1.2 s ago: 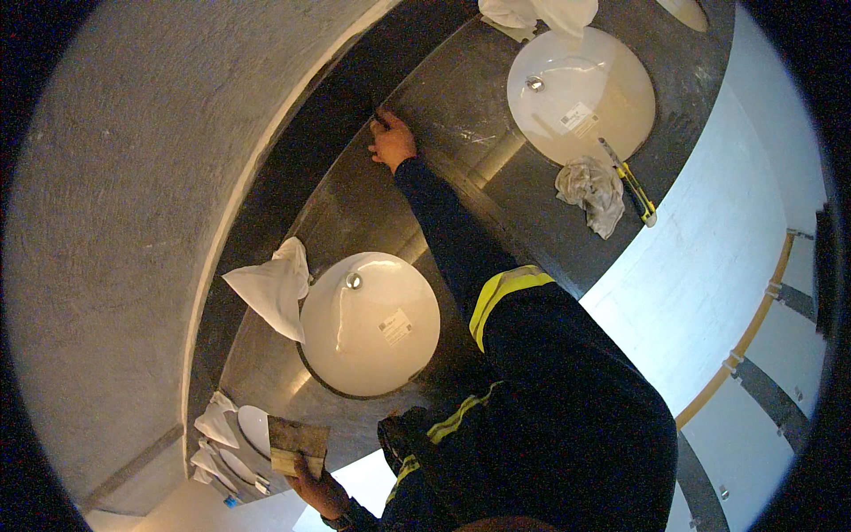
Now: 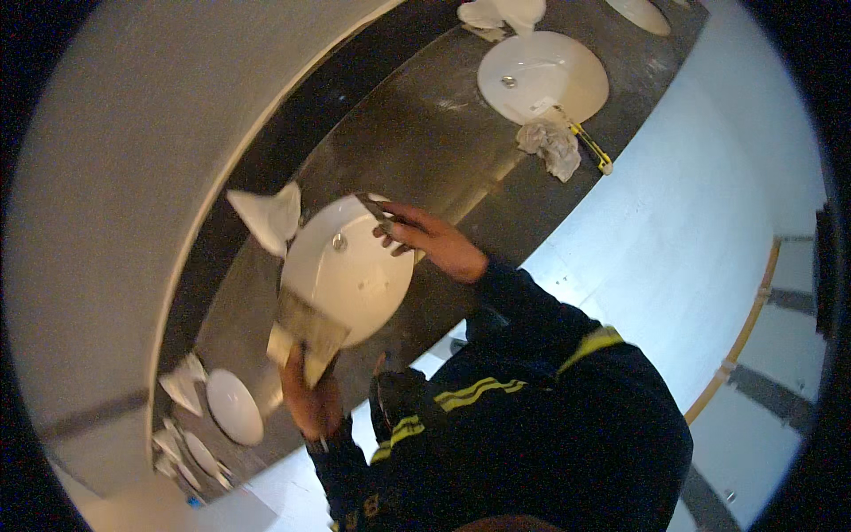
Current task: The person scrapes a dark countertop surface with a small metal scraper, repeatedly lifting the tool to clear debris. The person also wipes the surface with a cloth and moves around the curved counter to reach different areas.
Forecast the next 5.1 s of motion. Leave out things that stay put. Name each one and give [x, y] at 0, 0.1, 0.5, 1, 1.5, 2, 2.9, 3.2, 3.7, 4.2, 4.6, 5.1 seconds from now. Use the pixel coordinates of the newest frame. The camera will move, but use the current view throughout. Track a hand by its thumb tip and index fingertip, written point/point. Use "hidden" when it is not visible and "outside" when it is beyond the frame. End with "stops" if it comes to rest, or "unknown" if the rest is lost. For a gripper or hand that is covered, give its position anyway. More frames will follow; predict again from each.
wide scraper with wooden handle: [307, 335] [334, 336] [423, 453] [484, 494] outside outside [525, 412] [433, 368] [356, 348] [385, 341] [388, 344] [380, 345]
small narrow metal scraper: [376, 214] [392, 279] [481, 443] [568, 447] [645, 518] [642, 521] [600, 340] [561, 283] [532, 260] [546, 277] [539, 270] [549, 266]
left hand: [318, 352]/[299, 336] [344, 363]/[324, 339] [411, 473]/[410, 434] [480, 508]/[468, 493] outside outside [522, 417]/[518, 397] [431, 371]/[419, 357] [355, 358]/[341, 339] [381, 348]/[365, 333] [384, 352]/[371, 333] [374, 351]/[357, 334]
right hand: [393, 228]/[379, 207] [414, 305]/[394, 271] [486, 451]/[470, 431] [582, 450]/[570, 443] [653, 520]/[647, 515] [652, 521]/[644, 516] [614, 345]/[601, 337] [566, 297]/[558, 282] [532, 274]/[534, 260] [543, 283]/[547, 271] [534, 279]/[537, 267] [546, 278]/[548, 266]

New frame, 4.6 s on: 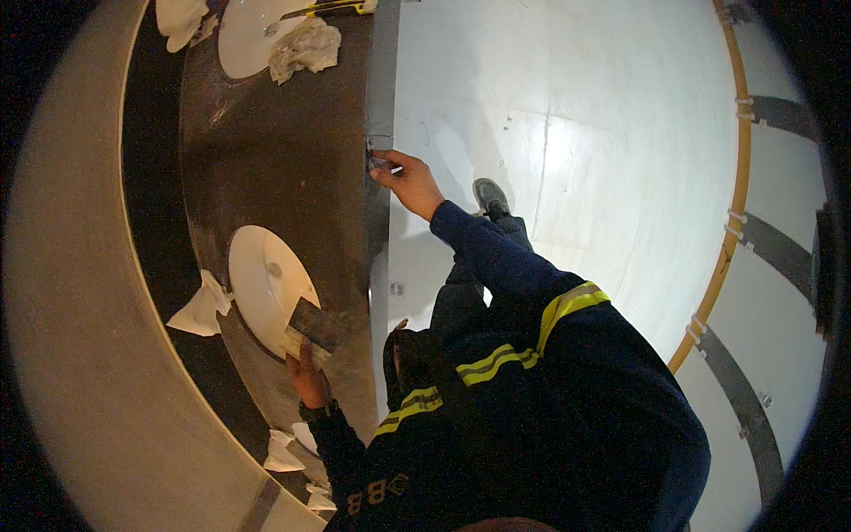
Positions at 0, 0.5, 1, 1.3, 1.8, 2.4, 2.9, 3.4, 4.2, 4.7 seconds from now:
wide scraper with wooden handle: [310, 332] [316, 333] [311, 333] [311, 328] [320, 336] [322, 335] [327, 334] stops
small narrow metal scraper: [378, 160] [382, 147] [392, 150] [385, 147] [381, 132] [387, 134] [395, 118] [376, 103] [368, 95] [365, 103]
left hand: [303, 344]/[295, 334] [306, 345]/[299, 338] [305, 347]/[297, 338] [306, 340]/[295, 330] [312, 346]/[304, 338] [314, 345]/[307, 338] [323, 351]/[313, 344] [329, 351]/[326, 345] stops
right hand: [377, 173]/[378, 157] [386, 161]/[385, 147] [396, 164]/[395, 144] [402, 163]/[393, 142] [397, 142]/[386, 127] [399, 153]/[395, 131] [420, 121]/[403, 107] [389, 94]/[375, 91] [375, 99]/[364, 87] [371, 107]/[368, 96]

